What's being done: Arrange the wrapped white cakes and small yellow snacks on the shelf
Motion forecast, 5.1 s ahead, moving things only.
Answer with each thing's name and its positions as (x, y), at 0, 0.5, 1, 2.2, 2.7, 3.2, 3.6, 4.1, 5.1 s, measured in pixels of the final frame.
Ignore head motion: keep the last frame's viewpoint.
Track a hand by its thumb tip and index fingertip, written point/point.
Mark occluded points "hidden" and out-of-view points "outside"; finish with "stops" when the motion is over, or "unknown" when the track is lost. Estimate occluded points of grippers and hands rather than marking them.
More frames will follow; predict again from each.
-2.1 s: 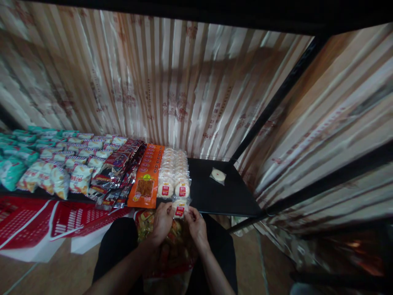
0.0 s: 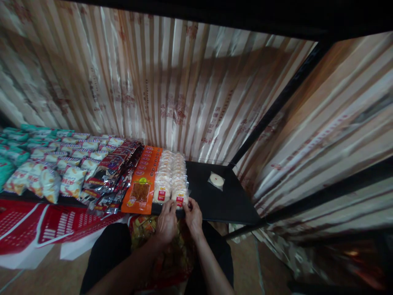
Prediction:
left hand: (173, 214)/(178, 202) (173, 215)/(179, 204) (174, 213)/(179, 204) (164, 196)/(162, 182) (164, 196)/(163, 183) (164, 196)/(163, 183) (164, 197)/(163, 183) (163, 196)/(163, 181) (146, 256)/(152, 249)
right hand: (186, 202)/(185, 199) (183, 206)/(185, 196) (181, 205)/(181, 200) (175, 198)/(181, 185) (175, 195)/(181, 183) (175, 195)/(180, 183) (174, 195)/(180, 183) (174, 195)/(182, 182) (160, 250)/(154, 244)

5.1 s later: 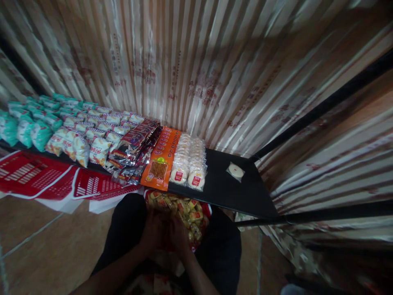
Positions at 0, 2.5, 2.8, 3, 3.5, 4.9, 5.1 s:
wrapped white cake with red label: hidden (176, 219) (177, 220) (177, 221) (176, 217) (179, 183) (179, 182)
left hand: (161, 225)/(166, 220) (170, 220)/(169, 220) (175, 225)/(173, 216) (175, 226)/(174, 220) (172, 220)/(168, 216) (172, 183)/(172, 183) (172, 184)/(172, 180)
right hand: (173, 223)/(168, 216) (185, 224)/(184, 226) (187, 222)/(187, 223) (188, 221)/(187, 220) (184, 215)/(182, 206) (186, 187)/(185, 184) (185, 185)/(185, 183)

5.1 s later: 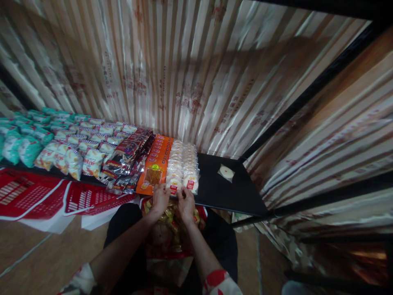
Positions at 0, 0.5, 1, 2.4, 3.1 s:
left hand: (167, 189)/(167, 186) (170, 188)/(166, 179) (169, 188)/(167, 178) (172, 184)/(169, 174) (171, 197)/(173, 188)
right hand: (180, 189)/(179, 188) (179, 187)/(179, 185) (182, 190)/(184, 182) (187, 185)/(198, 175) (192, 191)/(201, 185)

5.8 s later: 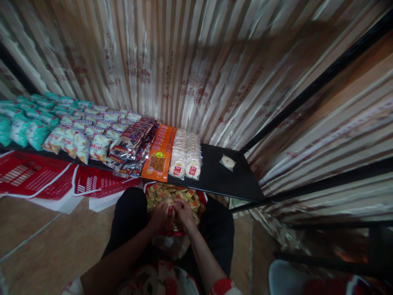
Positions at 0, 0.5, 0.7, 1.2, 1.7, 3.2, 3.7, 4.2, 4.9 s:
wrapped white cake with red label: (170, 211) (173, 205) (176, 204) (184, 196) (191, 187) (193, 173) (193, 173) (192, 173) (191, 170)
right hand: (174, 204)/(174, 202) (178, 201)/(176, 200) (180, 200)/(180, 200) (190, 194)/(189, 191) (195, 190)/(195, 186) (200, 175)/(200, 174) (198, 176)/(203, 172) (196, 170)/(204, 167) (198, 163)/(203, 162)

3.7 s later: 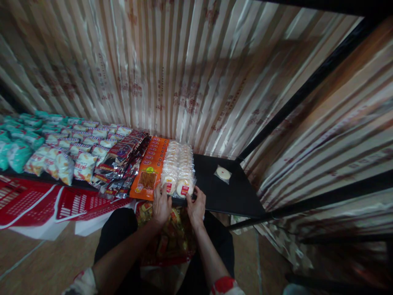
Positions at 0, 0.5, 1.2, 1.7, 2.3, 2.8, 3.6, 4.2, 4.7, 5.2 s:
right hand: (189, 193)/(195, 187) (187, 186)/(196, 181) (189, 178)/(196, 175) (189, 179)/(196, 175) (192, 176)/(197, 172) (190, 174)/(193, 171) (190, 174)/(192, 170) (201, 170)/(200, 166) (198, 157)/(192, 154) (201, 154)/(194, 152)

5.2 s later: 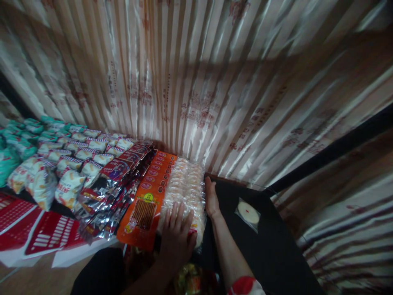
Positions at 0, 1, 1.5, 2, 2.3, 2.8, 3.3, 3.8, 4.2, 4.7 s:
left hand: (195, 231)/(193, 211) (194, 229)/(193, 211) (193, 229)/(193, 212) (194, 231)/(192, 212) (194, 232)/(193, 213) (194, 235)/(189, 214) (186, 244)/(182, 222) (184, 256)/(179, 231) (176, 276)/(179, 252) outside/(157, 284)
right hand: (216, 183)/(207, 176) (208, 168)/(197, 167) (209, 170)/(200, 166) unknown

